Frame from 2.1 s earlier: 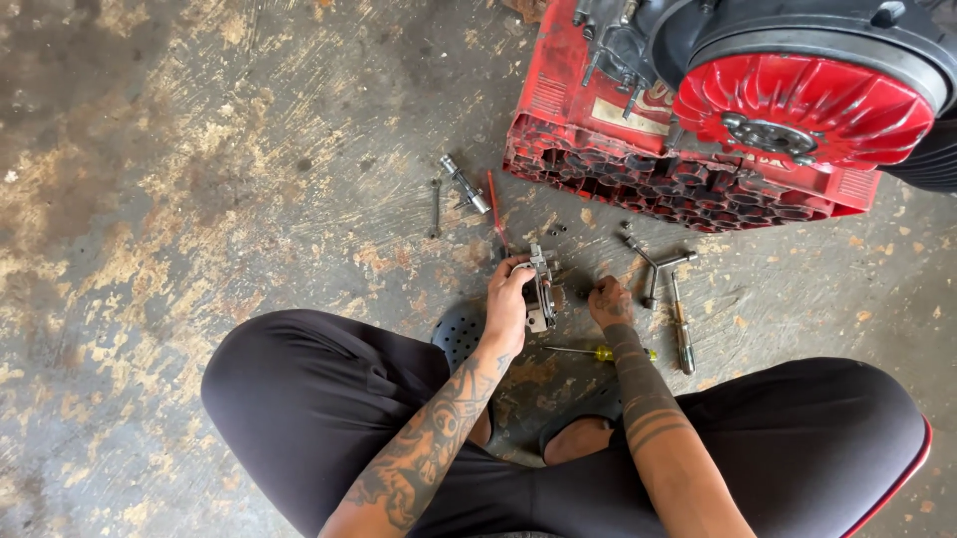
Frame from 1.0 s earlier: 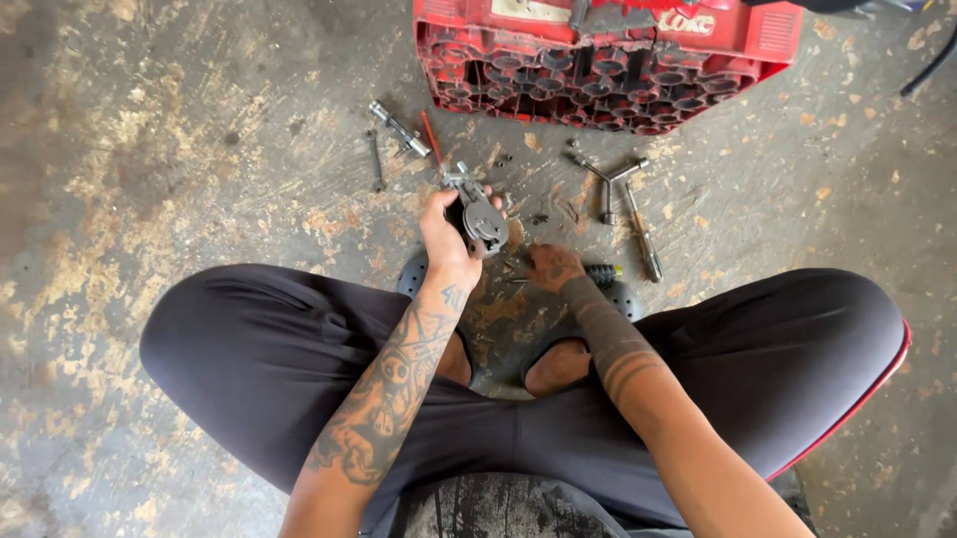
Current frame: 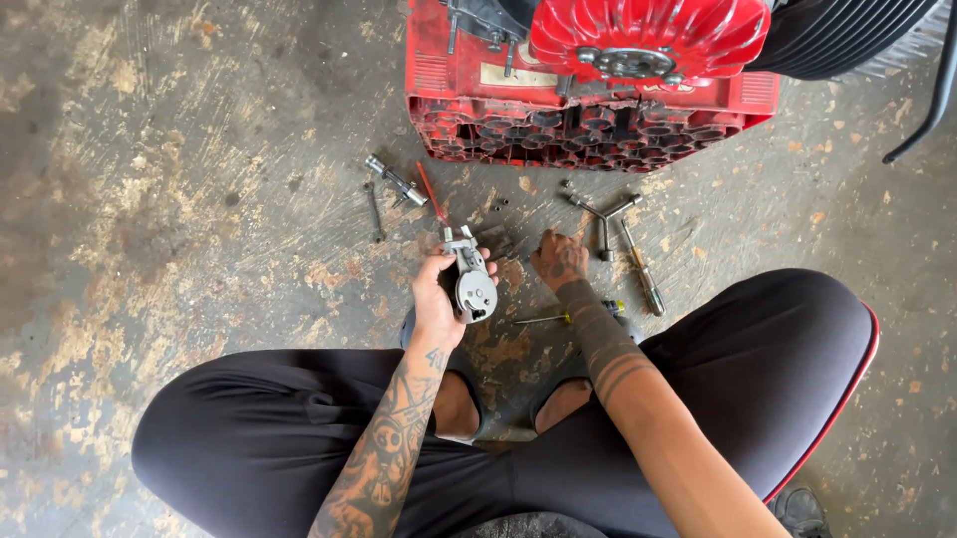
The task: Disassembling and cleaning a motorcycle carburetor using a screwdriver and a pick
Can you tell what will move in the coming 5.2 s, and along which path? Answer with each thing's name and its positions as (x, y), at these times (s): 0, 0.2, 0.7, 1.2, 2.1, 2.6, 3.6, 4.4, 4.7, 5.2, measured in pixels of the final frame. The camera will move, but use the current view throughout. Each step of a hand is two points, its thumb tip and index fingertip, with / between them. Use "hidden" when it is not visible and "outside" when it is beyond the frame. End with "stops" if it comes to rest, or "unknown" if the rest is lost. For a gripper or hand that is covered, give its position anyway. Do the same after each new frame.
grey cast metal housing: (467, 275) (469, 274) (498, 270) (554, 285) (548, 285) (551, 289) (567, 295) (541, 309) (539, 311) (547, 315)
round metal disc with shaft: (477, 294) (478, 292) (520, 282) (586, 293) (576, 290) (577, 294) (595, 303) (580, 314) (574, 312) (566, 303)
left hand: (449, 254)/(455, 242) (450, 250)/(458, 238) (480, 252)/(489, 232) (532, 286)/(539, 236) (545, 329)/(522, 244) (546, 330)/(522, 245) (565, 338)/(548, 259) (543, 330)/(554, 262) (540, 330)/(544, 273) (540, 332)/(547, 271)
right hand: (535, 253)/(547, 246) (530, 243)/(539, 239) (552, 259)/(544, 241) (573, 320)/(572, 265) (564, 338)/(585, 259) (586, 339)/(586, 260) (598, 332)/(604, 254) (563, 346)/(592, 262) (557, 329)/(583, 288) (581, 327)/(575, 300)

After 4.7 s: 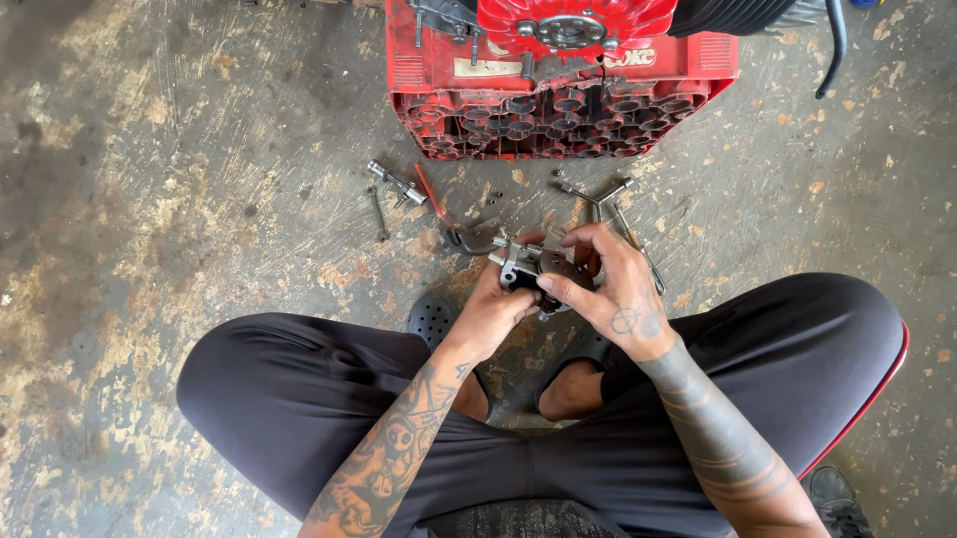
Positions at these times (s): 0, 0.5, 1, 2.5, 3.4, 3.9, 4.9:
grey cast metal housing: (528, 275) (535, 277) (542, 277) (315, 208) (457, 220) (510, 255) (487, 276)
round metal disc with shaft: (561, 273) (552, 265) (564, 265) (323, 185) (488, 209) (539, 263) (513, 286)
left hand: (533, 296)/(534, 243) (532, 297)/(537, 240) (531, 299)/(540, 240) (327, 242)/(280, 191) (466, 252)/(437, 165) (496, 255)/(495, 177) (468, 234)/(519, 217)
right hand: (541, 285)/(565, 247) (560, 278)/(557, 259) (563, 287)/(569, 261) (575, 250)/(585, 250) (544, 203)/(523, 192) (533, 266)/(526, 212) (498, 305)/(494, 233)

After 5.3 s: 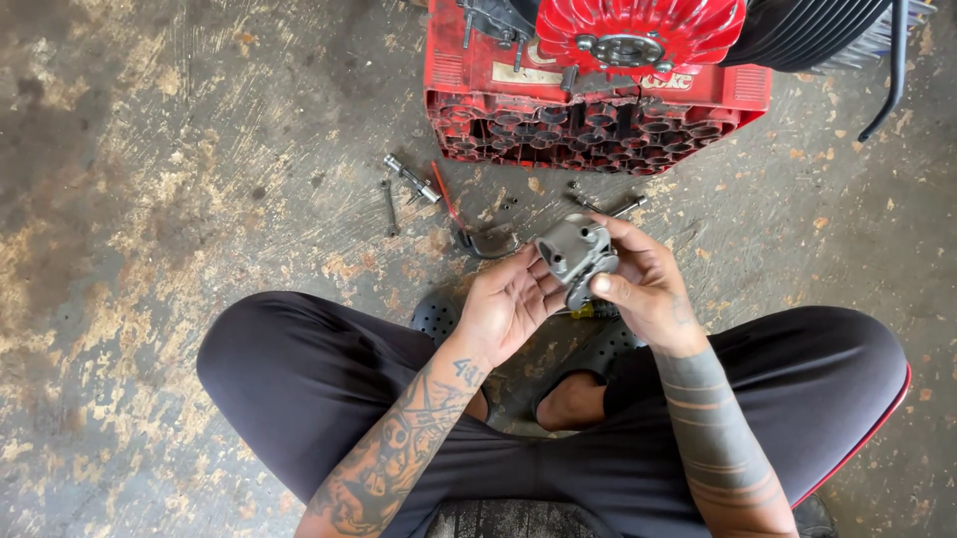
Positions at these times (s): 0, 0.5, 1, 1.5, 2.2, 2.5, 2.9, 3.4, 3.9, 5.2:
grey cast metal housing: (573, 251) (599, 248) (596, 250) (596, 258) (617, 244) (654, 228) (602, 241) (589, 247) (574, 242) (537, 273)
round metal disc with shaft: (592, 279) (613, 279) (608, 280) (609, 288) (625, 275) (668, 250) (618, 256) (605, 261) (592, 256) (556, 293)
thin metal pin: hidden (565, 265) (563, 265) (562, 269) (561, 274) (529, 244) (482, 202) (468, 209) (475, 218) hidden
left hand: (527, 244)/(555, 239) (567, 269)/(563, 256) (564, 267)/(563, 258) (564, 270)/(560, 268) (558, 274)/(553, 276) (519, 245)/(521, 239) (474, 203)/(479, 189) (463, 211)/(467, 210) (470, 225)/(472, 220) (486, 232)/(537, 242)
right hand: (592, 286)/(588, 219) (610, 284)/(624, 214) (605, 289)/(620, 216) (602, 298)/(620, 223) (627, 281)/(638, 219) (670, 254)/(679, 210) (625, 248)/(613, 219) (614, 249)/(597, 232) (597, 245)/(587, 236) (548, 312)/(565, 270)

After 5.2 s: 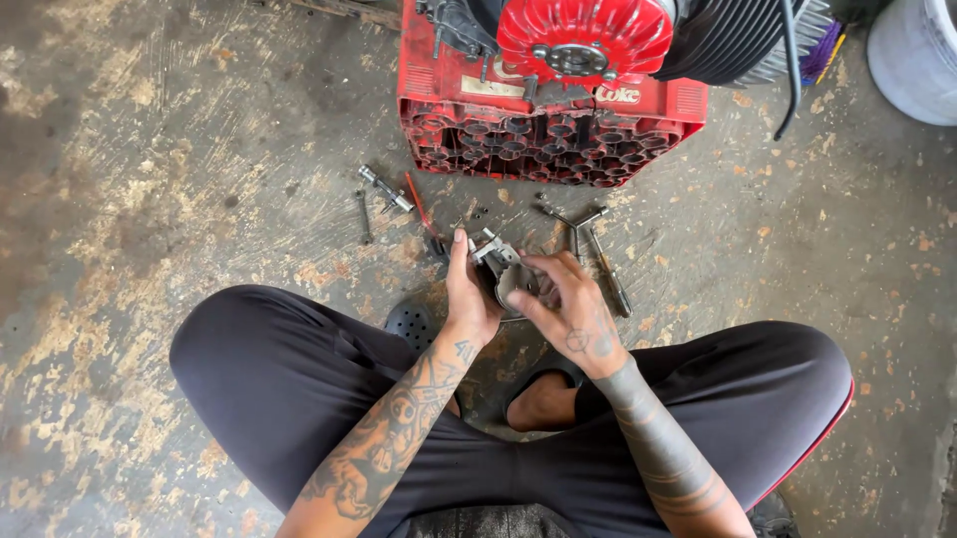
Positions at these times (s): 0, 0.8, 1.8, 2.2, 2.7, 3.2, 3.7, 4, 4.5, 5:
grey cast metal housing: (498, 266) (502, 267) (458, 246) (448, 239) (448, 238) (460, 239) (474, 239) (479, 237) (451, 241) (404, 240)
round metal disc with shaft: (516, 285) (525, 280) (583, 247) (557, 280) (549, 273) (539, 260) stops
small metal lever arm: hidden hidden hidden hidden hidden hidden hidden hidden (517, 217) (513, 241)
left hand: (451, 230)/(500, 241) (472, 228)/(502, 233) (402, 208)/(452, 211) (391, 206)/(439, 206) (397, 207)/(438, 206) (424, 207)/(452, 210) (467, 219)/(476, 219) (492, 224)/(484, 221) (416, 194)/(440, 214) (357, 207)/(382, 214)
right hand: (506, 297)/(522, 261) (506, 312)/(520, 257) (590, 239)/(584, 235) (543, 265)/(562, 268) (549, 254)/(568, 264) (496, 253)/(496, 246) (474, 280)/(469, 262) (480, 278)/(471, 268) (531, 230)/(519, 232) (526, 252)/(525, 247)

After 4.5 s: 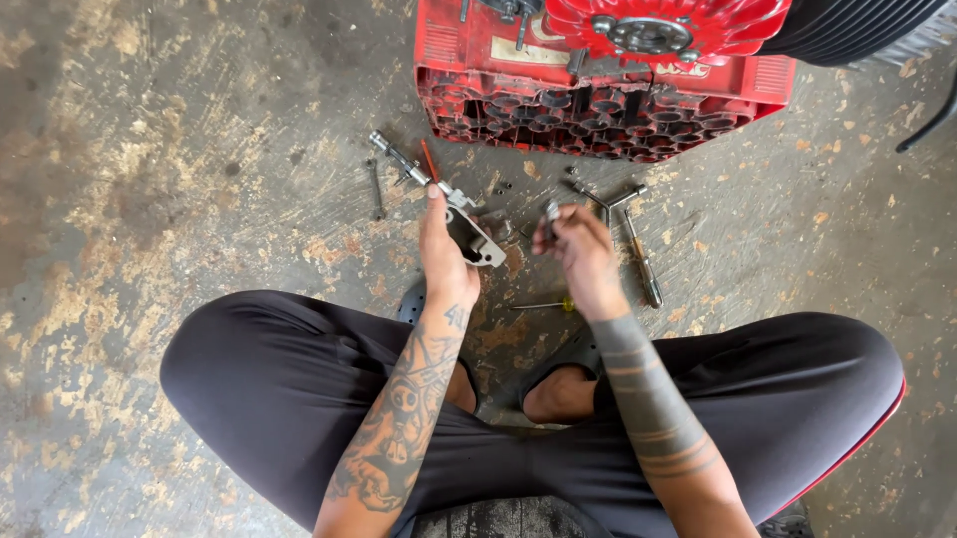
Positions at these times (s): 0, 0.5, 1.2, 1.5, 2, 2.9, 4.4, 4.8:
grey cast metal housing: (470, 232) (416, 227) (341, 243) (371, 231) (436, 216) (643, 265) (558, 210) (563, 224)
red toothbrush: (431, 161) (431, 161) (431, 161) (439, 172) (516, 145) outside (809, 249) (795, 219)
small metal lever arm: (552, 221) (536, 225) (497, 214) (497, 214) hidden hidden hidden hidden
left hand: (432, 178)/(458, 198) (363, 189)/(392, 195) (280, 222)/(313, 220) (314, 197)/(354, 187) (401, 180)/(441, 148) (668, 220)/(691, 161) (571, 195)/(589, 150) (572, 216)/(598, 177)
right hand: (560, 220)/(545, 220) (547, 230)/(545, 224) (451, 213)/(451, 202) (455, 205)/(462, 197) (536, 187)/(532, 172) (791, 416)/(816, 393) (684, 257)/(676, 249) (716, 247)/(707, 224)

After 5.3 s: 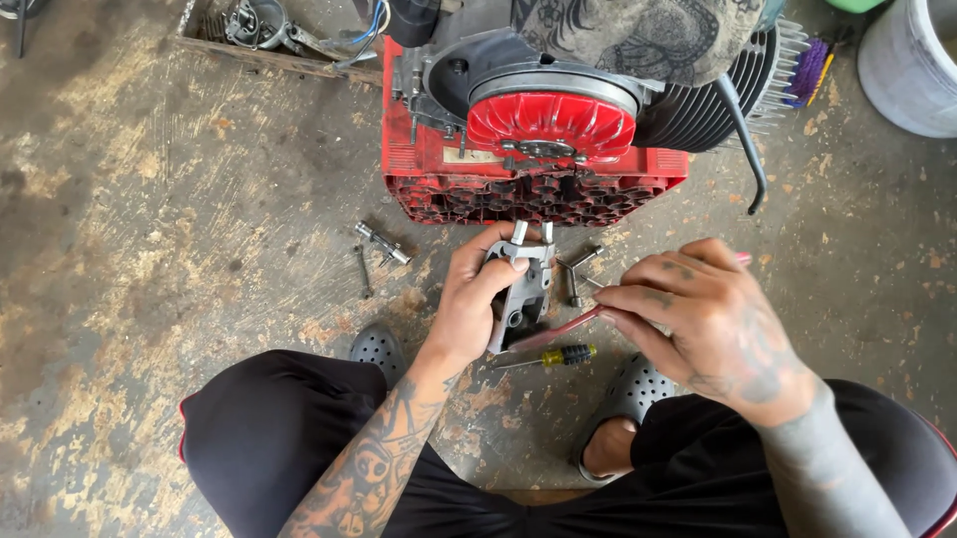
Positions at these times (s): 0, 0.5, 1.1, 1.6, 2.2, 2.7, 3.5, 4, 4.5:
grey cast metal housing: (519, 291) (517, 289) (519, 289) (526, 290) (527, 301) (540, 302) (549, 301) (541, 289) (537, 293)
red toothbrush: (586, 317) (615, 265) (603, 246) (603, 247) (655, 234) (627, 255) (642, 245) (615, 265) (634, 256)
left hand: (517, 268)/(538, 242) (490, 250)/(517, 234) (490, 242)/(520, 252) (496, 246)/(523, 250) (510, 268)/(525, 252) (538, 279)/(544, 259) (537, 267)/(555, 259) (516, 256)/(539, 246) (515, 263)/(531, 246)
right hand: (611, 317)/(603, 300) (649, 269)/(642, 253) (627, 249)/(622, 237) (623, 241)/(614, 228) (679, 242)/(679, 219) (649, 257)/(650, 240) (678, 249)/(671, 237) (641, 266)/(634, 255) (649, 259)/(650, 249)

